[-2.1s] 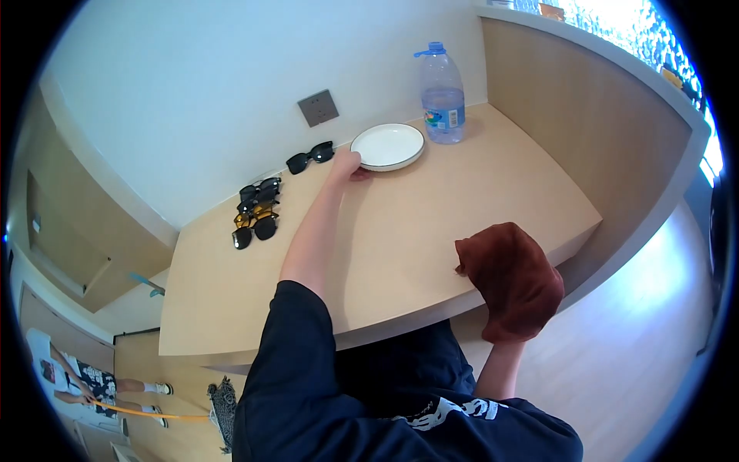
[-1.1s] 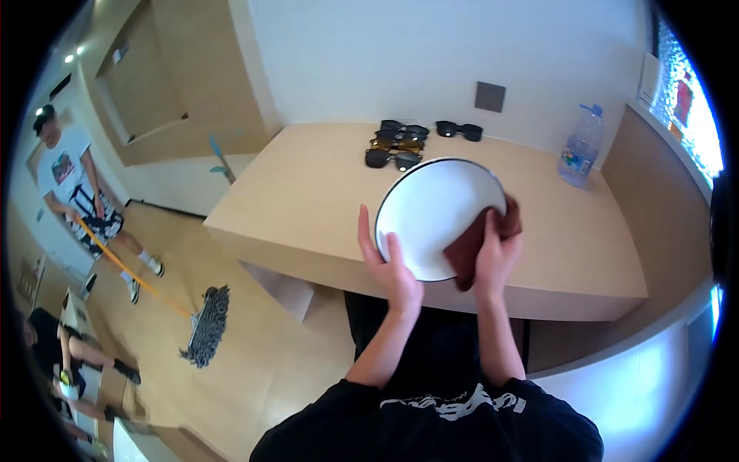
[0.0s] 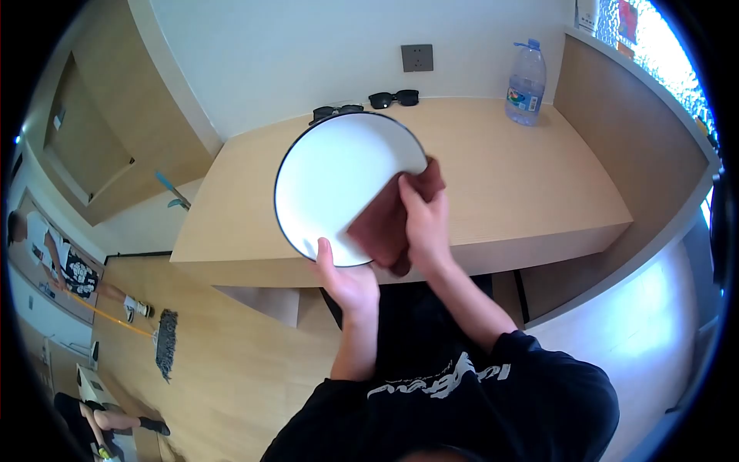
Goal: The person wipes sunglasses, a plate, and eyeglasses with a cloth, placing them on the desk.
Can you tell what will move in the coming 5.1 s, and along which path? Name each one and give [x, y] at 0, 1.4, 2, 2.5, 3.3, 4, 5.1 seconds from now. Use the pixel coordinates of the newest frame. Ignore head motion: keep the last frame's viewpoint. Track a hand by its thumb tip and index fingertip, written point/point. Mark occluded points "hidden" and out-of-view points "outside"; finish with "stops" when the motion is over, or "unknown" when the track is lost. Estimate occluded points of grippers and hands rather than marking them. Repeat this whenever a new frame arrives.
white plate with dark rim: [350, 188] [373, 187] [375, 192] [386, 196] [392, 191] [359, 182] [371, 212]
reddish-brown cloth: [390, 219] [406, 230] [423, 203] [436, 191] [438, 191] [424, 170] [412, 173]
left hand: [312, 245]/[304, 215] [321, 223]/[326, 203] [323, 211]/[334, 194] [322, 196]/[336, 177] [329, 189]/[340, 173] [321, 212]/[322, 187] [330, 228]/[338, 205]
right hand: [405, 177]/[411, 153] [421, 192]/[429, 174] [433, 170]/[437, 148] [433, 160]/[431, 148] [437, 156]/[434, 142] [394, 194]/[400, 166] [384, 201]/[381, 184]

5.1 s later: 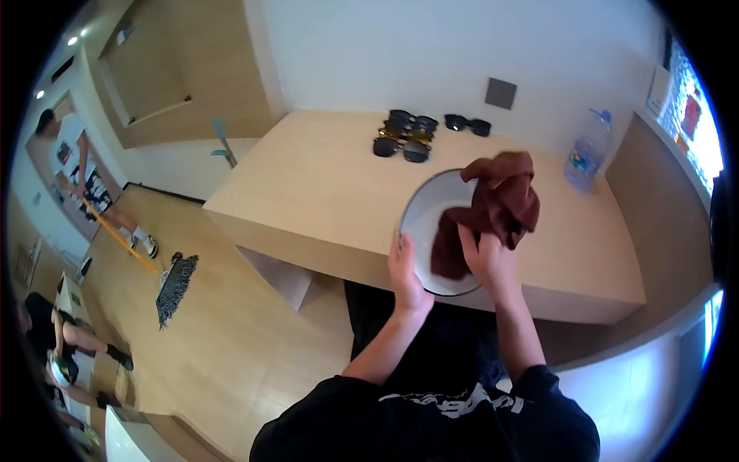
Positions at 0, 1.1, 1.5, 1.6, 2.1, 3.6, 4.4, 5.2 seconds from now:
white plate with dark rim: [445, 231] [485, 227] [494, 227] [492, 236] [530, 175] [540, 187] [550, 194] [550, 194]
reddish-brown cloth: [491, 208] [532, 249] [526, 259] [528, 260] [544, 205] [579, 201] [540, 246] [497, 288]
dark sunglasses with gold chain arms: [401, 149] [401, 149] [401, 149] [401, 149] [401, 149] [416, 154] [462, 164] [490, 295]
left hand: [405, 234]/[412, 214] [460, 220]/[461, 202] [460, 237]/[460, 215] [454, 230]/[458, 212] [505, 213]/[487, 175] [407, 156]/[405, 149] [454, 168]/[455, 168] [468, 311]/[475, 299]
right hand: [459, 225]/[460, 208] [547, 232]/[555, 212] [544, 238]/[554, 213] [544, 239]/[553, 214] [555, 183]/[552, 180] [597, 182]/[597, 189] [559, 236]/[556, 218] [494, 297]/[495, 292]

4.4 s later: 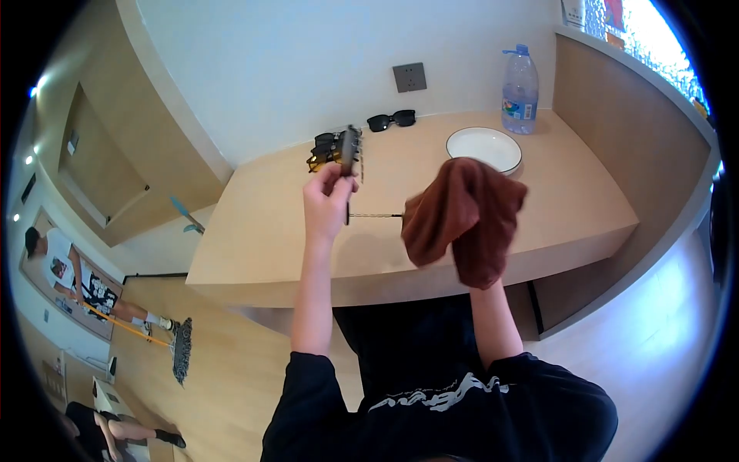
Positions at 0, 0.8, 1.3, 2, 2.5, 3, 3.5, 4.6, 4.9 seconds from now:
reddish-brown cloth: [465, 214] [408, 277] [405, 284] [403, 285] [416, 267] [420, 266] [413, 266] [410, 268] [405, 263]
dark sunglasses with gold chain arms: [349, 170] [421, 284] [352, 255] [425, 283] [400, 287] [389, 298] [390, 299] [406, 305] [348, 280]
left hand: [349, 176]/[352, 174] [408, 305]/[412, 291] [397, 297]/[397, 286] [396, 313]/[394, 297] [390, 303]/[387, 292] [388, 304]/[384, 304] [389, 304]/[380, 311] [402, 311]/[395, 313] [340, 294]/[354, 301]
right hand: [481, 195]/[475, 177] [407, 288]/[409, 282] [404, 284]/[406, 283] [402, 292]/[402, 271] [398, 289]/[398, 269] [396, 275]/[387, 253] [399, 260]/[394, 248] [413, 222]/[400, 235] [426, 218]/[406, 223]

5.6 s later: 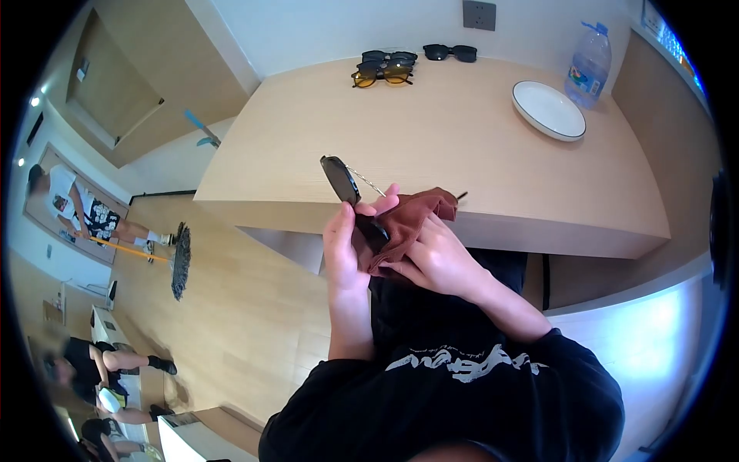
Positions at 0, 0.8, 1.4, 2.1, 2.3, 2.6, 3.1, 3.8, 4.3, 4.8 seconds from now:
reddish-brown cloth: [410, 223] [479, 177] [428, 218] [581, 200] [601, 210] [591, 212] [591, 217] [593, 211] [616, 217] [552, 170]
dark sunglasses with gold chain arms: [356, 206] [300, 212] [423, 179] [458, 141] [468, 113] [472, 88] [481, 83] [462, 58] [454, 61] [454, 61]
left hand: [336, 206]/[368, 209] [283, 217]/[307, 225] [398, 179]/[427, 187] [457, 131]/[452, 136] [476, 105]/[468, 102] [469, 84]/[465, 72] [492, 95]/[487, 74] [470, 69]/[468, 48] [389, 67]/[397, 49] [387, 87]/[385, 73]
right hand: [390, 267]/[389, 246] [502, 150]/[500, 142] [443, 181]/[426, 177] [610, 185]/[594, 168] [630, 201]/[617, 184] [623, 200]/[611, 185] [620, 207]/[609, 192] [628, 213]/[613, 190] [612, 208]/[615, 190] [537, 170]/[540, 156]

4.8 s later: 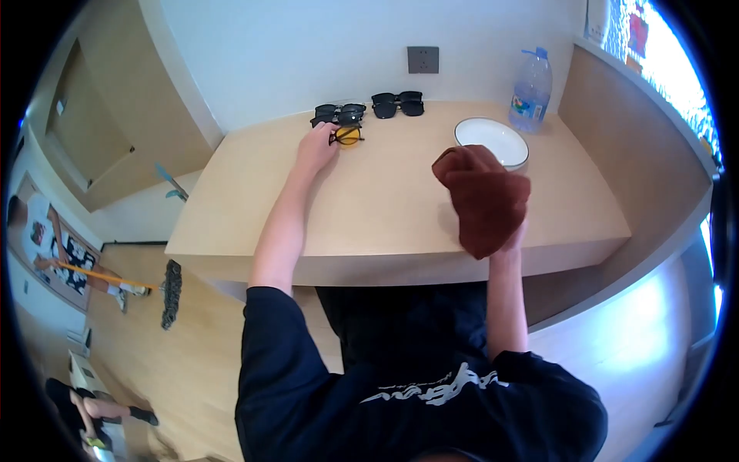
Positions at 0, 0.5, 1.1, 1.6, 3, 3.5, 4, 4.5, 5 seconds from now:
reddish-brown cloth: [485, 199] [411, 167] [390, 242] [404, 186] [397, 247] [410, 256] [391, 276] [381, 272] [337, 296]
yellow-lens glasses: [337, 136] [369, 176] [362, 289] [326, 263] [382, 218] [384, 247] [357, 227] [352, 222] [302, 247]
left hand: [336, 140]/[335, 128] [359, 172]/[355, 158] [344, 299]/[358, 306] [284, 266]/[310, 305] [377, 251]/[380, 226] [381, 265]/[385, 277] [344, 243]/[373, 223] [341, 243]/[374, 227] [289, 264]/[318, 255]
right hand: [470, 201]/[472, 188] [405, 166]/[401, 141] [383, 243]/[375, 248] [415, 192]/[401, 183] [394, 221]/[388, 203] [406, 228]/[400, 208] [382, 265]/[376, 237] [370, 257]/[366, 239] [332, 288]/[325, 277]

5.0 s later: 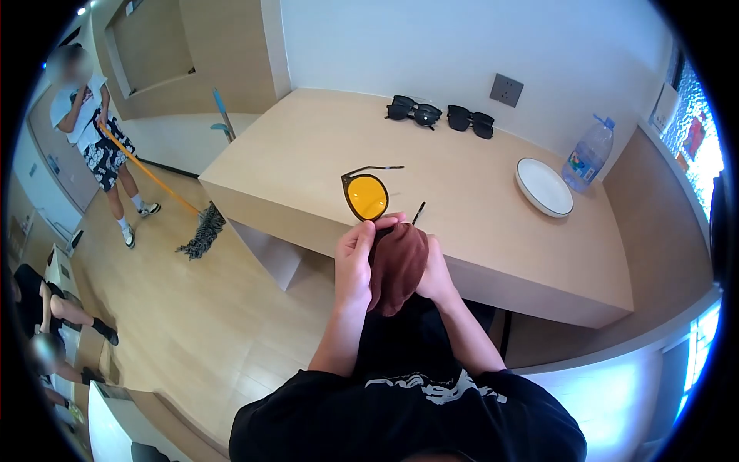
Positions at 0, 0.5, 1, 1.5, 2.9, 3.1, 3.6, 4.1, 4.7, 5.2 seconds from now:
reddish-brown cloth: [396, 267] [397, 258] [448, 232] [472, 210] [489, 226] [490, 203] [469, 225] [419, 212] [452, 220] [509, 214]
yellow-lens glasses: [372, 213] [352, 210] [365, 215] [445, 250] [451, 240] [455, 235] [445, 202] [406, 188] [441, 188] [439, 223]
left hand: [368, 221]/[395, 223] [337, 207]/[355, 223] [348, 215]/[364, 235] [445, 256]/[441, 250] [448, 246]/[440, 244] [453, 241]/[446, 242] [433, 207]/[443, 212] [397, 221]/[410, 212] [440, 223]/[441, 221] [437, 230]/[436, 239]
right hand: [394, 258]/[390, 246] [406, 255]/[404, 248] [466, 199]/[458, 188] [493, 197]/[473, 188] [472, 208]/[475, 196] [466, 191]/[486, 163] [458, 202]/[460, 183] [402, 204]/[407, 193] [461, 191]/[450, 186] [523, 202]/[516, 186]

